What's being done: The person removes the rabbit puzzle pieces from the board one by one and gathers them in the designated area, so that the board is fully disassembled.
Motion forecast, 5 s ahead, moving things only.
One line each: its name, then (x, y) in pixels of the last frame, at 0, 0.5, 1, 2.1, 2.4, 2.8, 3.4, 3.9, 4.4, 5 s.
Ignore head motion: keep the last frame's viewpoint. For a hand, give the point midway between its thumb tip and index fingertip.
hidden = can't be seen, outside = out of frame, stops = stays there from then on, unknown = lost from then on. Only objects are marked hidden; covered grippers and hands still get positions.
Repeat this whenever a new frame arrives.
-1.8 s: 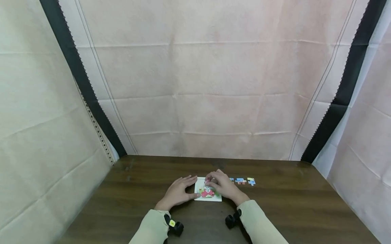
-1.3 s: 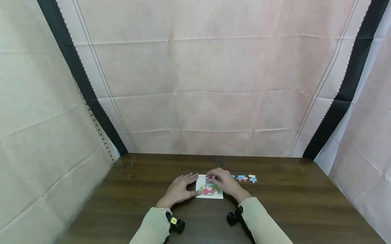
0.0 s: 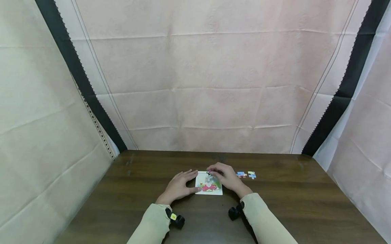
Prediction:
pink and white puzzle piece: (210, 176) (234, 178) (244, 185) stops
right hand: (208, 171) (233, 174) (241, 179) (240, 181) (239, 179) (237, 178) (215, 178) (209, 180) stops

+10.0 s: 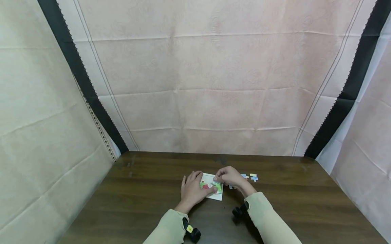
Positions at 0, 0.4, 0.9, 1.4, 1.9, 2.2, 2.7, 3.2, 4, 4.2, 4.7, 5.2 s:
pale blue and green puzzle piece: (217, 183) (216, 183) (219, 178) (237, 175) (258, 185) stops
left hand: (209, 180) (208, 180) (209, 180) (207, 179) (198, 182) unknown
right hand: (213, 180) (211, 182) (215, 176) (235, 172) (256, 181) (255, 183) (255, 185) (256, 184) (255, 179) (240, 179) (200, 183) (201, 186)

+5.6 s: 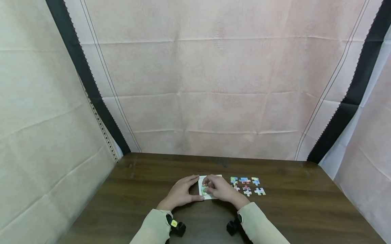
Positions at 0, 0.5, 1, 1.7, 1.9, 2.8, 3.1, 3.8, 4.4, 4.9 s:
green corner puzzle piece: (205, 190) (204, 191) (205, 190) (204, 190) (207, 189) (234, 188) (239, 192) (236, 199) stops
right hand: (202, 187) (202, 187) (203, 188) (202, 188) (204, 186) (233, 186) (237, 190) (232, 196) stops

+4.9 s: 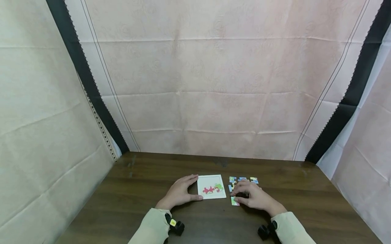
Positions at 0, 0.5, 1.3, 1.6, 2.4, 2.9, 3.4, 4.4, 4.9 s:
right hand: (231, 197) (231, 198) (231, 199) (231, 198) (205, 186) stops

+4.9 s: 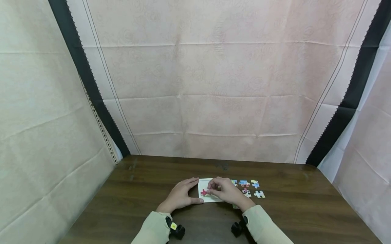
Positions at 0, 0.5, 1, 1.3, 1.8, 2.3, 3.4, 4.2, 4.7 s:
red and pink puzzle piece: (206, 193) (209, 191) (237, 190) (251, 201) (250, 204) (250, 204) (250, 203) hidden hidden
right hand: (206, 191) (209, 190) (237, 189) (252, 198) (251, 202) (250, 203) (250, 199) (228, 193) (215, 192)

